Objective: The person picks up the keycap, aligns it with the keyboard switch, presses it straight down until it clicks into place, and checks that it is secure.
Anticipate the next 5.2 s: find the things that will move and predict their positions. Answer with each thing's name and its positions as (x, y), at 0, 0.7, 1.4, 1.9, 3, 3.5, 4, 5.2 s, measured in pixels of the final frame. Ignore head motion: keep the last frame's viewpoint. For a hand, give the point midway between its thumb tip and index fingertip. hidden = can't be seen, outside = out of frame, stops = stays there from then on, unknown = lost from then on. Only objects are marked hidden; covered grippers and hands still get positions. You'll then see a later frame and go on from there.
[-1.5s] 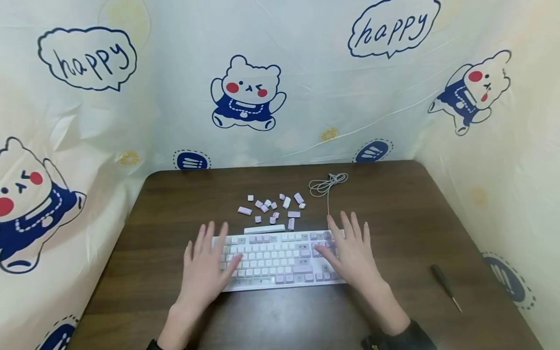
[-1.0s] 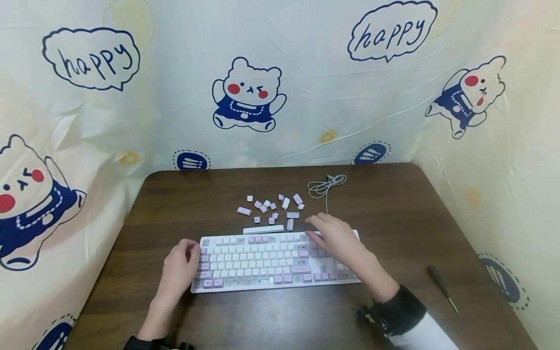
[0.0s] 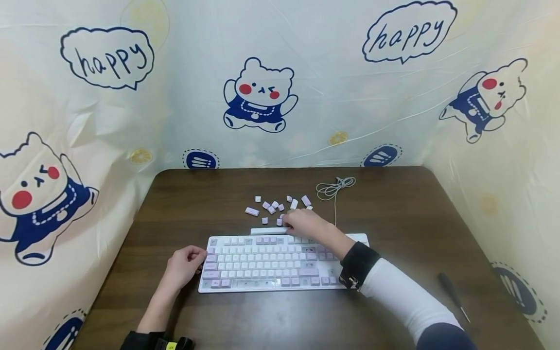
long white spacebar keycap: (271, 230) (275, 225) (279, 242) (277, 253) (253, 269) (251, 274) (252, 278) (253, 279)
left hand: (196, 256) (196, 256) (196, 256) (193, 248) (226, 275) (224, 279) (225, 282) (226, 284)
right hand: (278, 231) (285, 228) (292, 246) (289, 255) (267, 268) (265, 274) (265, 277) (265, 279)

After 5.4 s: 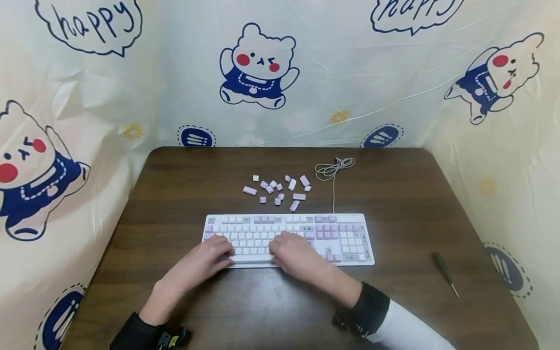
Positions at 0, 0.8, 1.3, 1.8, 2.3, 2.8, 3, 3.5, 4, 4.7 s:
left hand: (224, 262) (224, 259) (225, 263) (225, 265) (225, 267) (218, 260) (203, 239) (197, 224) stops
right hand: (264, 259) (263, 256) (265, 259) (264, 261) (262, 260) (264, 264) (269, 262) (288, 252) (316, 225) (307, 190)

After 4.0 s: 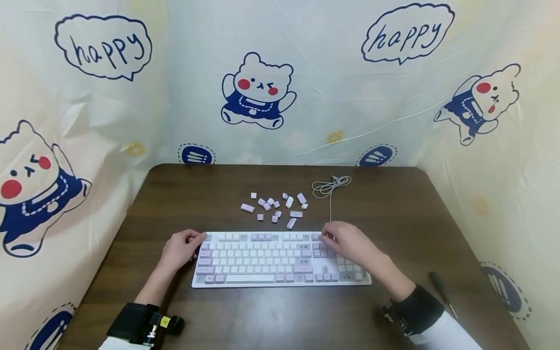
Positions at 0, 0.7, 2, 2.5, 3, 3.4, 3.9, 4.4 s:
small white keycap: (304, 206) (304, 206) (305, 212) (310, 213) (335, 224) (351, 237) (355, 249) (355, 250)
right hand: (313, 240) (304, 205) (297, 213) (302, 214) (327, 224) (343, 238) (349, 251) (349, 252)

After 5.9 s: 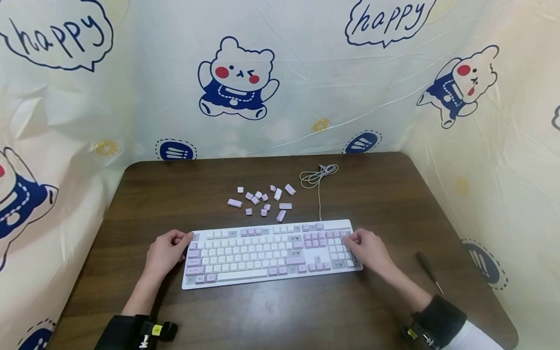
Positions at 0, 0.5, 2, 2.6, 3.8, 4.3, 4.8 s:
right hand: (339, 242) (340, 242) (345, 238) (336, 231) (283, 198) (267, 196) (256, 206)

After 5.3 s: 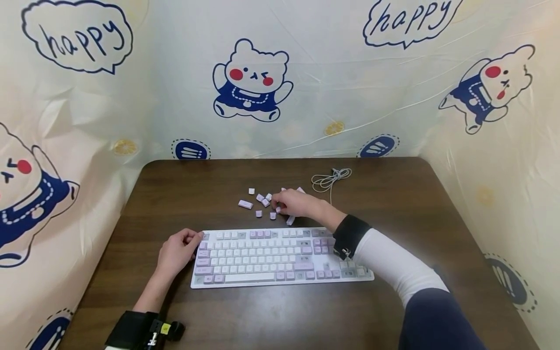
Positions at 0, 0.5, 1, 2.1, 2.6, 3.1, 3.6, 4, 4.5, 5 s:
small purple keycap: (277, 209) (278, 210) (298, 211) (359, 233) (362, 237) (362, 240) (360, 240) stops
right hand: (269, 210) (269, 212) (289, 212) (349, 236) (353, 241) (354, 242) (350, 243) (351, 242) (350, 242) (350, 236)

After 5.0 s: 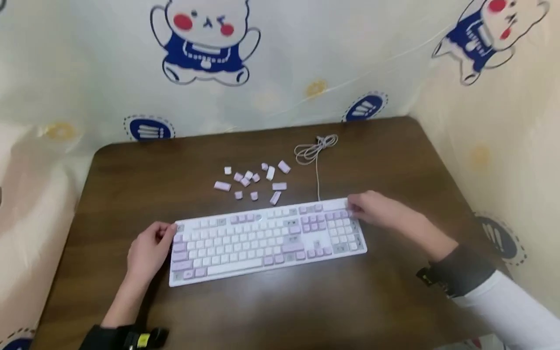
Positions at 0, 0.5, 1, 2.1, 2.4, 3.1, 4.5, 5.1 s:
right hand: (341, 213) (341, 217) (340, 217) (341, 217) (342, 218) (312, 180) (265, 177) (271, 183)

